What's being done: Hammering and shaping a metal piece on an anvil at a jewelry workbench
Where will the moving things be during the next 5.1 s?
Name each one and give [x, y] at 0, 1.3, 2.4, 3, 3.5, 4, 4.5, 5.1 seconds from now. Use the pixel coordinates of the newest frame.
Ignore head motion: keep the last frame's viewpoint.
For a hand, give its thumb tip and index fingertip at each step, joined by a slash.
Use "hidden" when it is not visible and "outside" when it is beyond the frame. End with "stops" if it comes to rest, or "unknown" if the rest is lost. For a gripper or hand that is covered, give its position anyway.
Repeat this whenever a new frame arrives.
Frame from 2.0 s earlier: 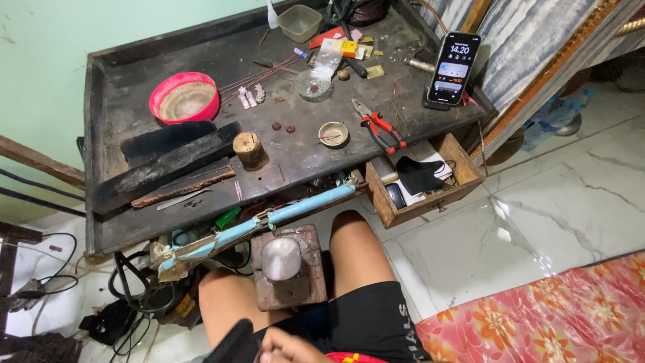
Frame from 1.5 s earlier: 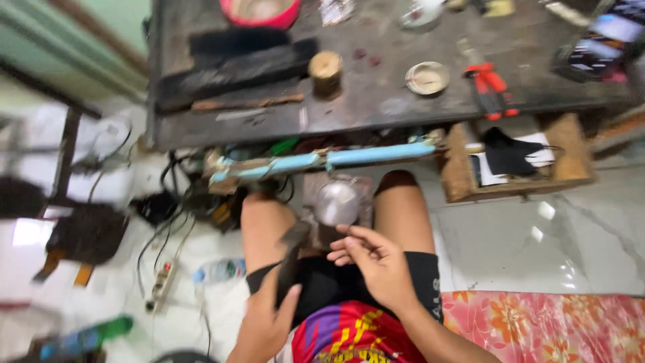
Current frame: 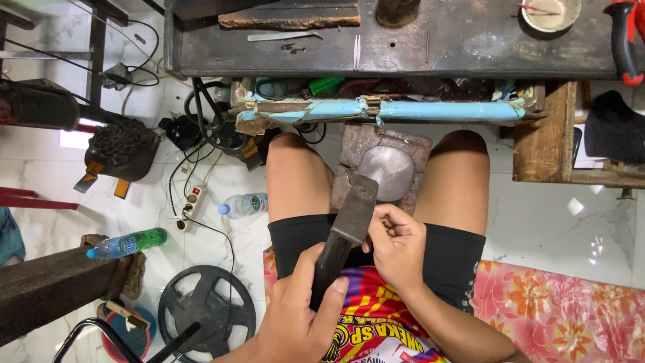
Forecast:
hammer with dark handle: [343, 234] [347, 224] [345, 230] [346, 226] [349, 224] [347, 225] [350, 224] [350, 221]
left hand: [340, 277]/[338, 249] [343, 276]/[337, 237] [343, 274]/[340, 237] [344, 270]/[340, 235] [345, 273]/[338, 235] [342, 272]/[338, 233] [344, 269]/[343, 231] [344, 268]/[343, 233]

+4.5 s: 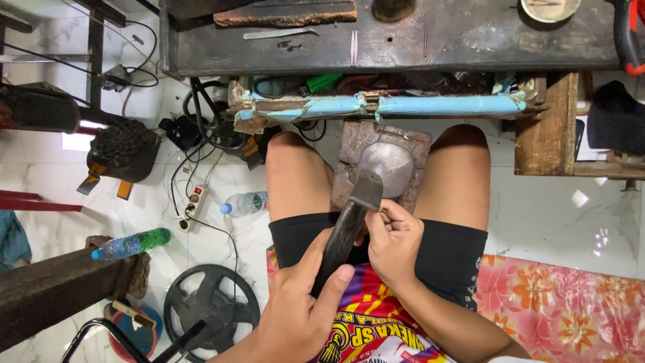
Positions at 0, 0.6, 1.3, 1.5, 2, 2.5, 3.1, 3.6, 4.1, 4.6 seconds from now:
hammer with dark handle: [351, 222] [351, 218] [335, 211] [335, 210] [333, 210] [339, 216] [363, 212] [360, 213] stops
left hand: [345, 267]/[344, 229] [346, 267]/[344, 231] [332, 248]/[323, 226] [332, 246]/[323, 224] [332, 244]/[326, 217] [323, 260]/[337, 220] [343, 261]/[348, 217] [342, 261]/[345, 219] [341, 261]/[348, 222] [338, 258]/[350, 220]
right hand: [369, 203]/[358, 219] [370, 204]/[359, 220] [379, 204]/[363, 212] [383, 205]/[365, 210] [381, 210]/[373, 210] [377, 203]/[370, 215] [379, 209]/[372, 223] [378, 204]/[369, 219] stops

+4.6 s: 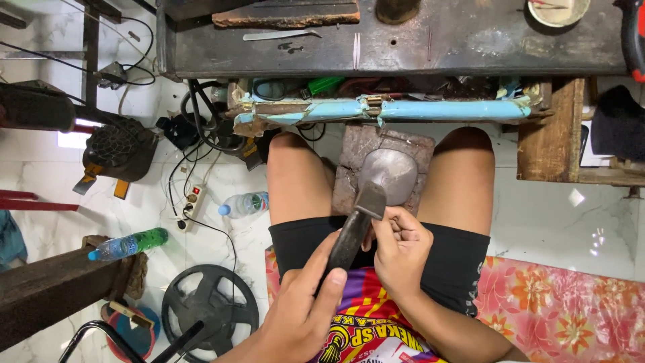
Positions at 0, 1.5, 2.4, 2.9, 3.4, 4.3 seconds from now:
hammer with dark handle: [358, 225] [341, 220] [334, 211] [363, 221] [363, 218] [334, 220]
left hand: [338, 269]/[350, 230] [334, 244]/[337, 224] [327, 251]/[339, 231] [346, 269]/[357, 235] [347, 265]/[359, 232] [323, 259]/[333, 238]
right hand: [376, 210]/[367, 222] [395, 218]/[393, 214] [381, 214]/[372, 223] [380, 210]/[376, 234] [379, 209]/[375, 233] [382, 213]/[391, 192]

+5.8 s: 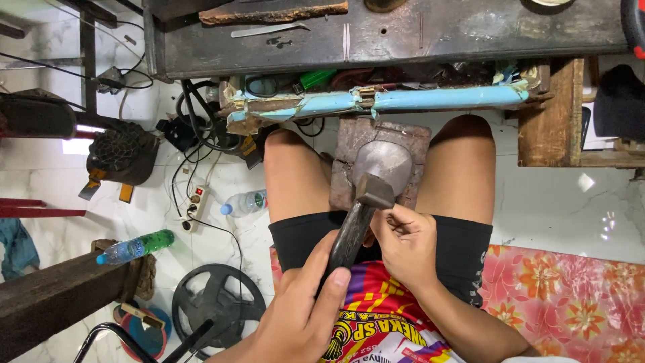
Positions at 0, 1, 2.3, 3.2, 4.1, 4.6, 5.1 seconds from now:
hammer with dark handle: [358, 221] [358, 219] [358, 219] [341, 224] [335, 218] stops
left hand: [340, 270]/[345, 233] [338, 267]/[348, 232] [338, 269]/[350, 230] [336, 248]/[331, 241] [333, 242]/[331, 240] [337, 243]/[332, 241] [337, 244]/[335, 236]
right hand: [374, 210]/[364, 229] [376, 206]/[368, 227] [376, 208]/[373, 229] [400, 202]/[377, 212] [377, 211]/[384, 208] [382, 211]/[379, 211] [389, 212]/[380, 209]

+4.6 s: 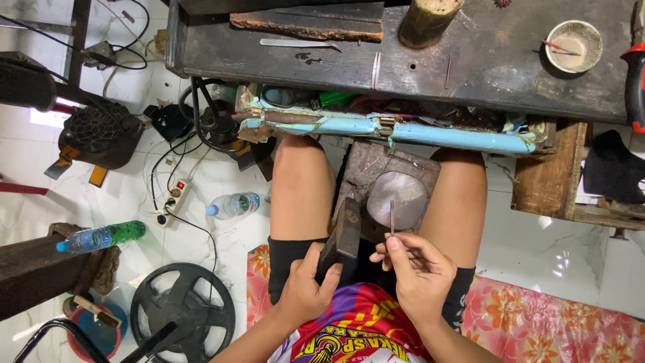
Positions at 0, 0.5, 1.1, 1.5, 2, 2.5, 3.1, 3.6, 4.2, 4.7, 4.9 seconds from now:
hammer with dark handle: [342, 237] [343, 237] [340, 234] [339, 235] [335, 246] [366, 258] [370, 254] [369, 247] [370, 254] [369, 257] [366, 246]
left hand: [337, 265]/[331, 262] [338, 266]/[336, 258] [336, 268]/[338, 253] [335, 269]/[338, 255] [333, 289]/[334, 264] [360, 302]/[357, 269] [361, 306]/[355, 268] [360, 302]/[356, 267] [360, 305]/[359, 270] [358, 308]/[353, 270] [359, 298]/[353, 264]
right hand: [392, 242]/[389, 240] [399, 244]/[389, 239] [396, 239]/[379, 243] [388, 239]/[374, 240] [379, 237]/[368, 246] [380, 237]/[370, 248] [377, 241]/[369, 249] [379, 240]/[369, 251] [380, 240]/[369, 248] [380, 240]/[373, 257] [381, 237]/[374, 258]

